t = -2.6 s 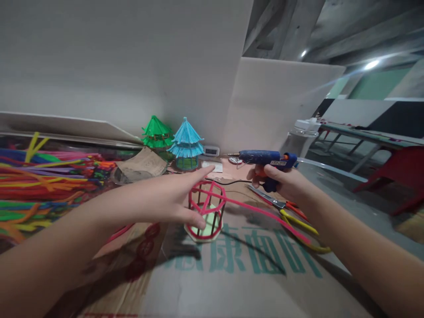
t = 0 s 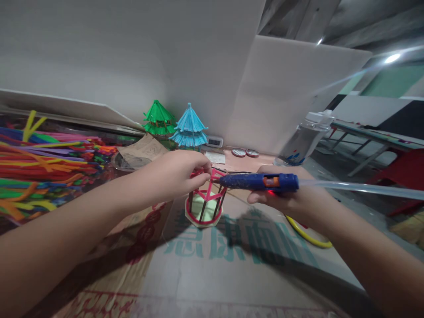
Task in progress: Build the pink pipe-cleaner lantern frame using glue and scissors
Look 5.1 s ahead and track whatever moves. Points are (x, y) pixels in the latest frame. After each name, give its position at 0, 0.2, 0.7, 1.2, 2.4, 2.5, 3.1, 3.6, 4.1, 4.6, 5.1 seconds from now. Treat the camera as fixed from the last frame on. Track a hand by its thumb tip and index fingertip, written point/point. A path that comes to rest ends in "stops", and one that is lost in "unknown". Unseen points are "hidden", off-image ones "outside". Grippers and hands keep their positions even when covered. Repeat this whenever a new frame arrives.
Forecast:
blue hot glue gun: (261, 182) (262, 183) (262, 184) (262, 186) (227, 150) (226, 151) (230, 152) stops
left hand: (207, 175)/(205, 179) (206, 176)/(206, 179) (207, 176)/(206, 179) (206, 175)/(206, 179) (201, 165)/(200, 168) (203, 165)/(203, 169) (206, 175)/(205, 180) (206, 177)/(205, 181) (205, 179)/(203, 183) (205, 178)/(203, 182) (216, 175)/(213, 157)
right hand: (242, 196)/(249, 191) (240, 197)/(251, 194) (243, 195)/(260, 196) (244, 199)/(259, 196) (224, 155)/(227, 155) (224, 155)/(224, 156) (247, 153)/(248, 153) (239, 182)/(240, 178) (242, 187)/(244, 199) (242, 184)/(242, 191) (242, 185)/(241, 191)

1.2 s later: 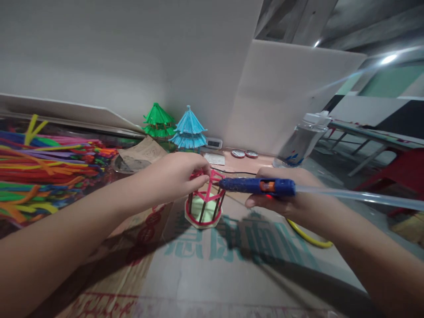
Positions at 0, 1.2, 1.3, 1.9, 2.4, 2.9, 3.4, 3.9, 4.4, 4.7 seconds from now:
blue hot glue gun: (260, 186) (226, 152) (226, 152) (229, 153) stops
left hand: (205, 176)/(205, 180) (200, 166)/(199, 169) (202, 167)/(202, 170) (205, 176)/(205, 181) (205, 178)/(204, 182) (204, 180)/(202, 184) (204, 180)/(203, 183) (215, 176)/(212, 158) (208, 177)/(210, 157) (195, 204)/(216, 153)
right hand: (242, 199)/(257, 197) (223, 156)/(226, 157) (223, 156)/(224, 157) (246, 154)/(247, 154) (237, 183)/(239, 179) (241, 188)/(243, 199) (240, 185)/(241, 192) (241, 186)/(239, 192) (241, 188)/(240, 197) (232, 185)/(234, 182)

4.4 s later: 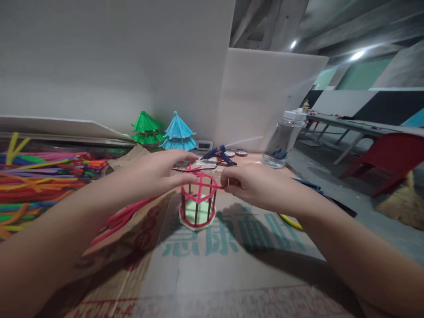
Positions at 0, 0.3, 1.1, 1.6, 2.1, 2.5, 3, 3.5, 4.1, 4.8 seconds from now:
pink pipe-cleaner lantern frame: (198, 201) (198, 200) (208, 185) (206, 184) (204, 186) (203, 186) (204, 187) (205, 192) stops
left hand: (197, 177)/(198, 159) (187, 204)/(203, 155) (199, 191)/(218, 157) (199, 196)/(212, 153) (194, 194)/(202, 177) (192, 191)/(205, 170) (195, 190)/(209, 170) (199, 192)/(212, 171) (199, 193)/(212, 173) (202, 170)/(200, 175)
right hand: (228, 184)/(228, 193) (219, 183)/(222, 180) (219, 196)/(215, 174) (223, 193)/(210, 173) (220, 195)/(206, 178) (220, 196)/(209, 186) (219, 191)/(209, 187) (221, 188)/(233, 190) (229, 185)/(233, 192) (228, 186)/(231, 192)

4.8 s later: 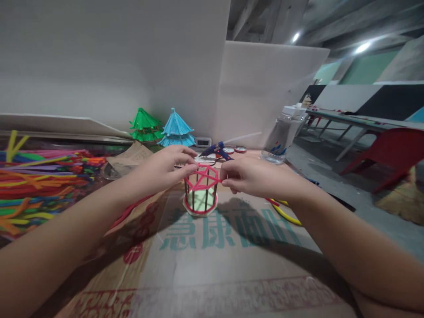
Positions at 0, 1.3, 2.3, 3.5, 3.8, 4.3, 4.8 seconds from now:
left hand: (198, 166)/(197, 171) (206, 174)/(196, 188) (204, 176)/(195, 185) (180, 132)/(168, 153) (159, 109)/(167, 163) (181, 128)/(162, 160) (194, 159)/(176, 156)
right hand: (225, 181)/(228, 188) (224, 183)/(225, 189) (223, 184)/(224, 189) (223, 170)/(227, 175) (224, 169)/(227, 174) (227, 157)/(232, 165) (225, 167)/(226, 170)

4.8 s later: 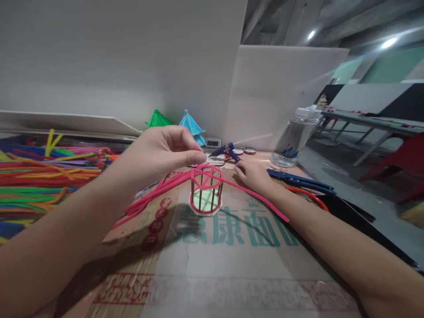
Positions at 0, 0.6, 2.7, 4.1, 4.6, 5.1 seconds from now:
left hand: (211, 158)/(194, 155) (191, 107)/(157, 175) (205, 157)/(189, 163) (210, 175)/(208, 153) (213, 198)/(219, 159) (216, 195)/(220, 163)
right hand: (235, 168)/(235, 171) (232, 174)/(232, 175) (233, 174)/(231, 176) (321, 187)/(288, 207) (229, 184)/(237, 190) (231, 184)/(236, 191)

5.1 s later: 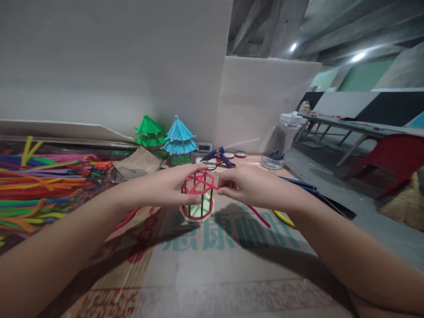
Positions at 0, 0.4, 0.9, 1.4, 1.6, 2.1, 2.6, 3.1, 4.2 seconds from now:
left hand: (204, 200)/(209, 168) (189, 209)/(208, 172) (196, 182)/(194, 181) (197, 182)/(197, 187) (200, 175)/(194, 179) (191, 172)/(193, 175) (199, 179)/(202, 185) (201, 178)/(198, 183) (197, 181)/(198, 186)
right hand: (220, 189)/(225, 195) (231, 168)/(237, 173) (240, 168)/(243, 170) (240, 169)/(242, 171) (241, 168)/(243, 170) (219, 168)/(216, 170) (211, 174)/(207, 177) stops

